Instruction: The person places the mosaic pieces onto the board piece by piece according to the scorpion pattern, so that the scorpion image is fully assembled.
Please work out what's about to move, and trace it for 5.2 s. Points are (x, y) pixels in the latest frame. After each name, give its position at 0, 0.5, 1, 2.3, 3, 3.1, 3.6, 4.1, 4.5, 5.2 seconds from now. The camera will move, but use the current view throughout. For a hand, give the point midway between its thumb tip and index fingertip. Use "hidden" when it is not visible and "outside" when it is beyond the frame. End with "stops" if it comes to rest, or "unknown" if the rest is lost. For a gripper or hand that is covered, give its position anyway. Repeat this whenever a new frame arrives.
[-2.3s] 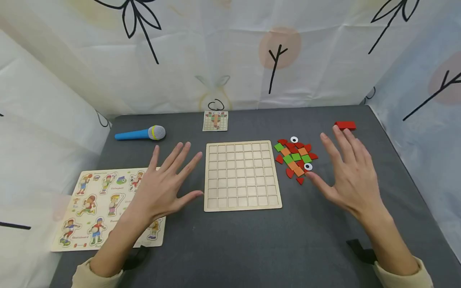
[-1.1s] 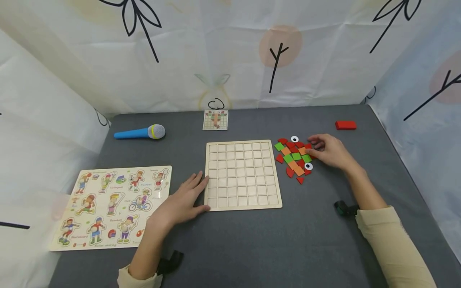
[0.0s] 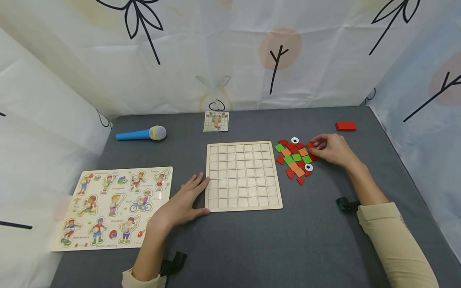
red quarter-circle tile: (310, 146) (308, 144) (286, 148) (267, 153) stops
right hand: (311, 147) (308, 146) (287, 150) (266, 154) (273, 154) (276, 153) (292, 151) (296, 158) stops

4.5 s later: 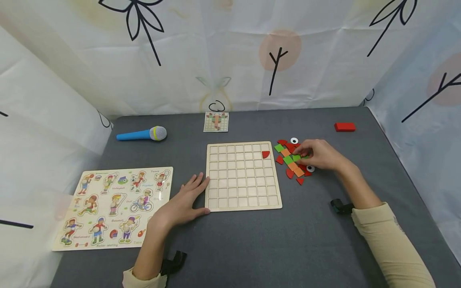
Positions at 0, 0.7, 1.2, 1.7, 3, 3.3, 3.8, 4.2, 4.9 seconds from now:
green square tile: (296, 158) (295, 157) (282, 153) (262, 154) (257, 155) stops
red quarter-circle tile: (282, 142) (282, 142) (282, 142) (282, 142) (282, 142) (282, 142) (282, 142) (282, 139) (270, 143)
right hand: (296, 160) (295, 159) (283, 155) (262, 155) (273, 150) (281, 143) (281, 142) (280, 141) (269, 145)

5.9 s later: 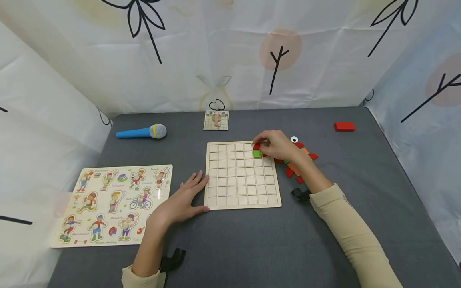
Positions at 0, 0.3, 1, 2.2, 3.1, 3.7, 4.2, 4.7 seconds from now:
round white eye tile: (294, 139) (294, 139) hidden (294, 138) (289, 136) (264, 143) (251, 147) (248, 147)
right hand: (257, 145) (258, 145) (264, 145) (292, 137) (288, 137) (263, 145) (249, 148) (244, 148)

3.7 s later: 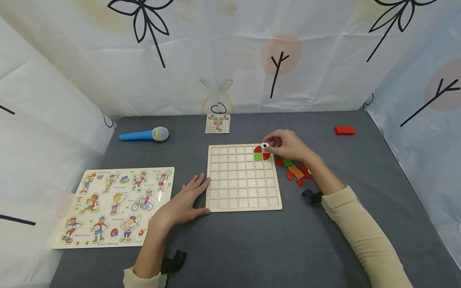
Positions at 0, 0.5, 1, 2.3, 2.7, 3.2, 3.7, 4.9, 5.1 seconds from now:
round white eye tile: (265, 146) (252, 149) stops
red quarter-circle tile: (279, 162) (279, 162) (279, 162) (279, 162) (279, 162) (280, 162) (273, 159) (251, 157) (250, 157)
right hand: (264, 147) (250, 151) (245, 151) (276, 155) (279, 163) (279, 163) (273, 161) (249, 157) (248, 157)

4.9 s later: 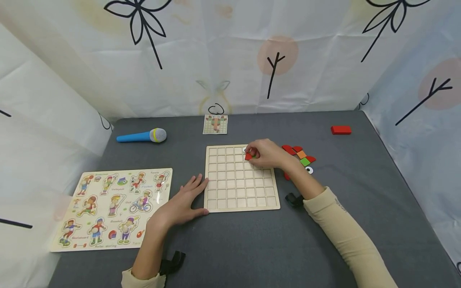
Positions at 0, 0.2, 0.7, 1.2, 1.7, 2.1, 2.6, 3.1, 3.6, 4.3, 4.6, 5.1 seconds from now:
orange square tile: (301, 154) (301, 154) (301, 154) (301, 154) (301, 154) (301, 154) (301, 154) (303, 154) (286, 151) (252, 158) (243, 157) (238, 158)
right hand: (246, 157) (246, 158) (247, 158) (259, 155) (276, 156) (292, 156) (300, 155) (302, 154) (286, 153) (251, 159) (241, 159) (236, 159)

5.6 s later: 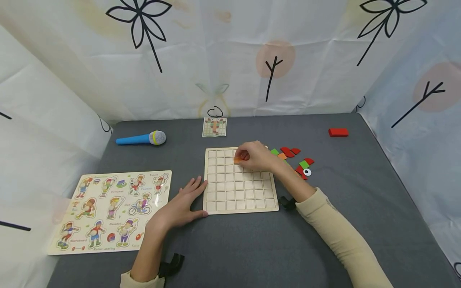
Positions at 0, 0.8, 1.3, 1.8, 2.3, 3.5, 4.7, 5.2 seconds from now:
red quarter-circle tile: (295, 151) (295, 151) (295, 151) (296, 151) (292, 150) (237, 158) (230, 161) (230, 161)
right hand: (237, 161) (273, 154) (295, 152) (295, 152) (291, 152) (236, 161) (230, 160) (241, 159)

